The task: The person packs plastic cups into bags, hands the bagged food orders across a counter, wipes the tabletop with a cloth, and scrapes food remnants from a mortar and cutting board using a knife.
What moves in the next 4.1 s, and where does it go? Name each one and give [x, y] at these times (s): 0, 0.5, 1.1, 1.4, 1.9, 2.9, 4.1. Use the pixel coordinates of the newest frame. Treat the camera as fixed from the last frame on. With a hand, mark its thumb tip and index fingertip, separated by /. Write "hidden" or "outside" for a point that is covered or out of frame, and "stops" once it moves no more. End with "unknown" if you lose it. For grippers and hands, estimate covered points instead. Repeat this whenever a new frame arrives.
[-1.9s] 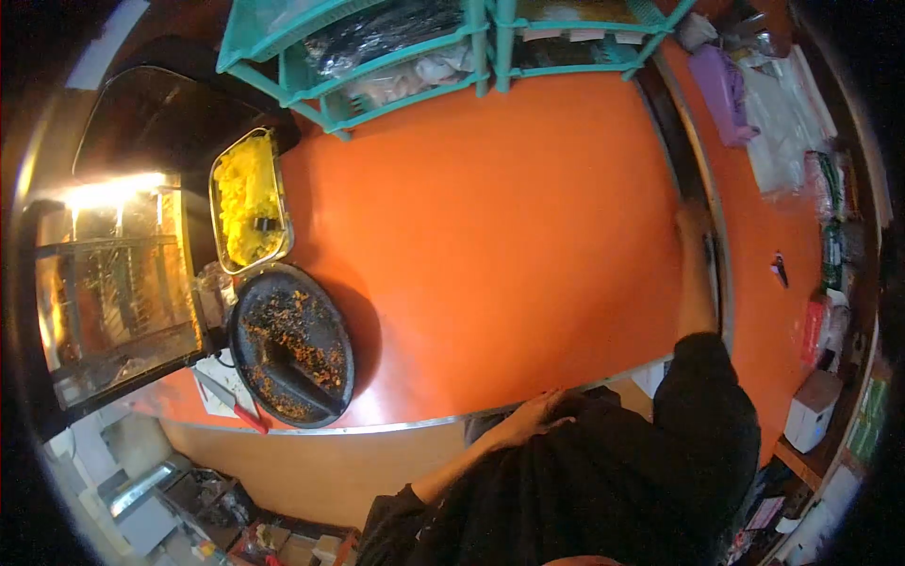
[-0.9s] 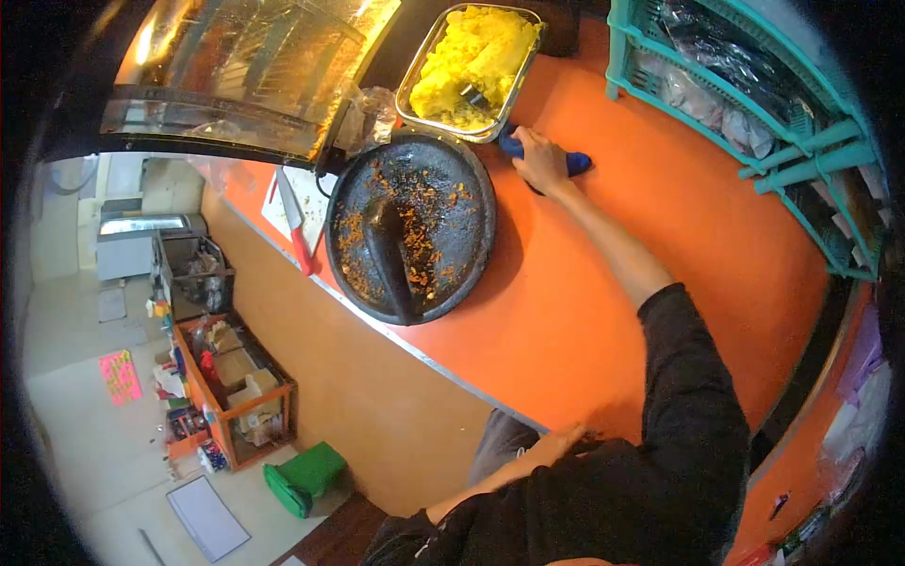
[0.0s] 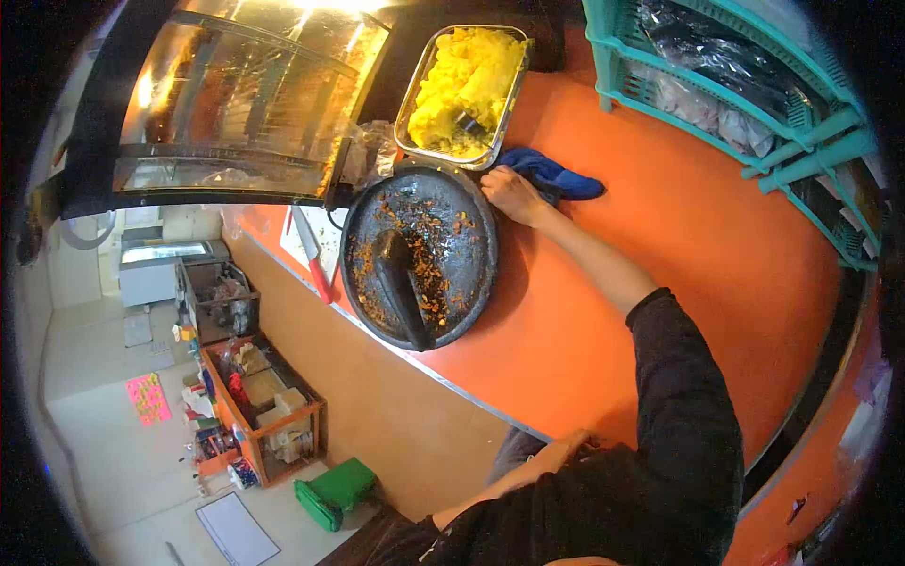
blue cloth: [552, 177] [552, 177] [541, 214] [566, 416] [657, 340] [463, 391] [612, 371]
left hand: [591, 452]/[602, 436] [580, 453]/[589, 432] [564, 479]/[573, 460] [523, 524]/[537, 509] [438, 499]/[445, 490] [385, 464]/[391, 458] [345, 155]/[332, 136]
right hand: [490, 194]/[493, 198] [483, 158]/[474, 144] [507, 220]/[494, 204] [549, 428]/[540, 423] [663, 318]/[688, 308] [495, 389]/[491, 380] [645, 342]/[678, 338]

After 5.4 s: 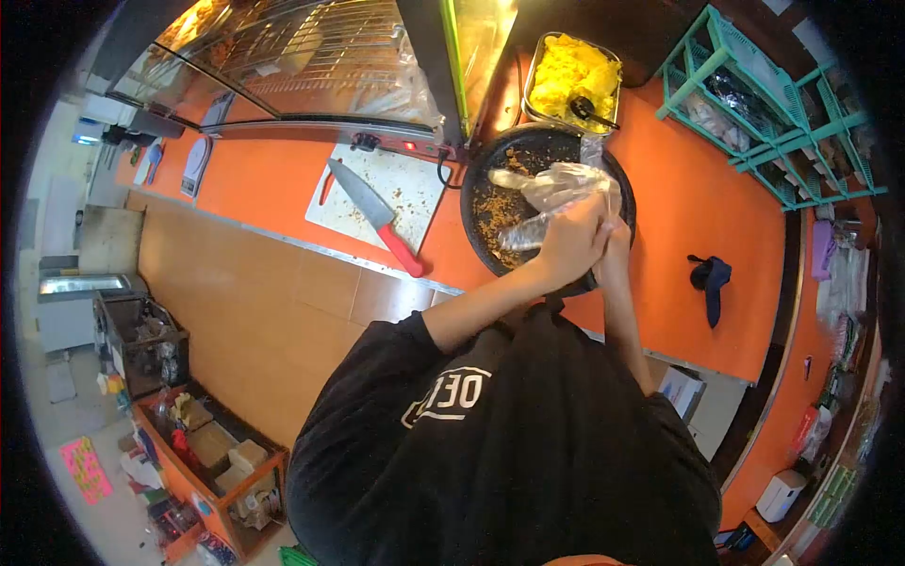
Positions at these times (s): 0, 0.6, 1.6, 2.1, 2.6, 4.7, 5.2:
dark stone pestle: [515, 184] [515, 184] [515, 184] [505, 192] [495, 198] [507, 178] [512, 198]
pile of food scraps: [498, 216] [498, 216] [498, 216] [498, 216] [498, 216] [571, 262] [574, 263]
left hand: [605, 225]/[596, 218] [589, 229]/[590, 224] [614, 231]/[608, 230] [552, 256]/[561, 247] [509, 213]/[490, 185] [509, 222]/[517, 217] [522, 237]/[532, 224]
right hand: [612, 208]/[592, 204] [604, 204]/[595, 203] [580, 161]/[582, 153] [484, 104]/[491, 98] [547, 144]/[551, 135] [582, 187]/[579, 186] [582, 178]/[580, 182]

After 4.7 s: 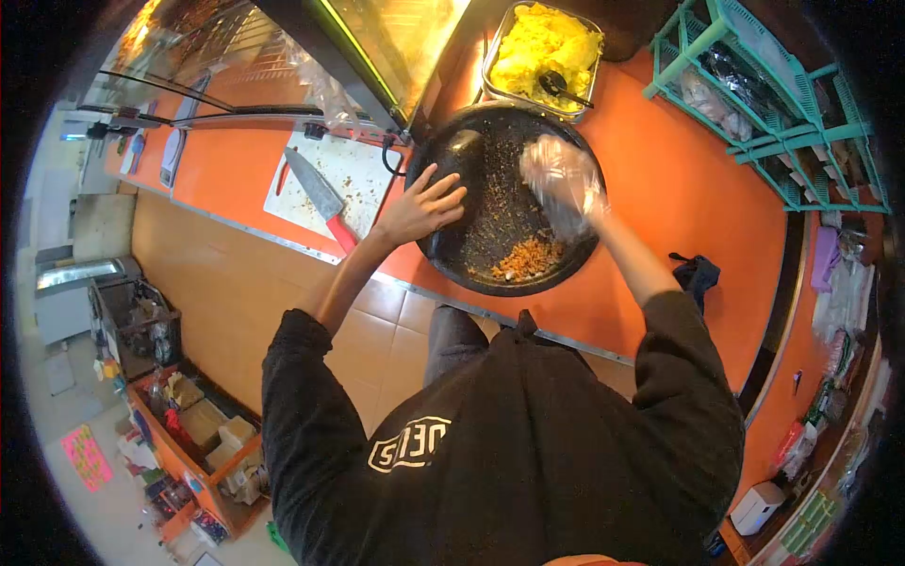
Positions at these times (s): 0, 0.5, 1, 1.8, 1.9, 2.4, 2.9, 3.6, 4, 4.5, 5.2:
dark stone pestle: [455, 164] [457, 193] stops
pile of food scraps: [526, 258] [529, 258] [530, 259] [507, 266] [503, 258] [512, 256] hidden hidden hidden [412, 212] [312, 181]
left hand: [448, 217]/[458, 210] [460, 233]/[473, 218] [434, 248]/[444, 227] [347, 355]/[341, 344] [347, 360]/[342, 349] [355, 358]/[351, 347] [355, 372]/[352, 363] [325, 419]/[329, 417] [302, 301]/[302, 292] [260, 210]/[256, 204] [277, 198]/[278, 190]
right hand: [539, 175]/[537, 173] [539, 164]/[539, 168] [549, 186]/[555, 186] [496, 269]/[507, 250] [480, 272]/[506, 247] [496, 275]/[504, 265] [478, 270]/[482, 271] [452, 266]/[471, 264] [465, 255]/[476, 254] [394, 194]/[393, 205] [287, 154]/[306, 161]

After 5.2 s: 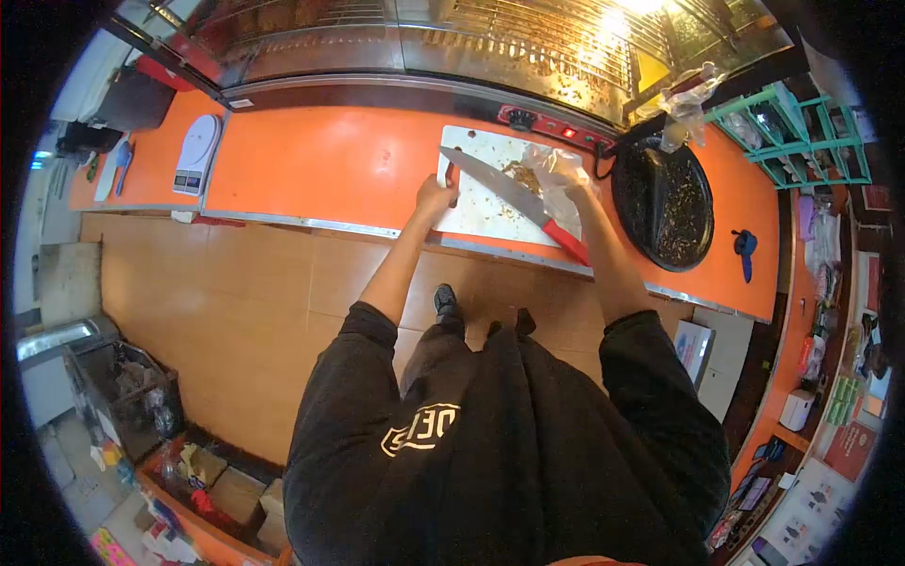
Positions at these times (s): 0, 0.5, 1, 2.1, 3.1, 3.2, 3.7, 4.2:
red-handled knife: [519, 201] [519, 201] [544, 251] [586, 259] [603, 223] [578, 251] [559, 218] [535, 263]
white cutting board: [506, 188] [506, 208] [518, 229] [476, 325] [490, 287] [489, 286] [479, 285] [476, 286]
pile of food scraps: [523, 175] [506, 281] stops
left hand: [453, 193]/[447, 185] [455, 224]/[450, 213] [464, 257]/[459, 244] [423, 348]/[419, 338] [437, 284]/[434, 277] [435, 283]/[433, 276] [425, 281]/[424, 276] [421, 283]/[420, 277]
right hand: [544, 140]/[544, 152] [580, 190]/[571, 174] [603, 271]/[594, 259] [627, 303]/[621, 305] [605, 287]/[614, 278] [599, 300]/[607, 289] [590, 266]/[592, 248] [574, 304]/[579, 295]

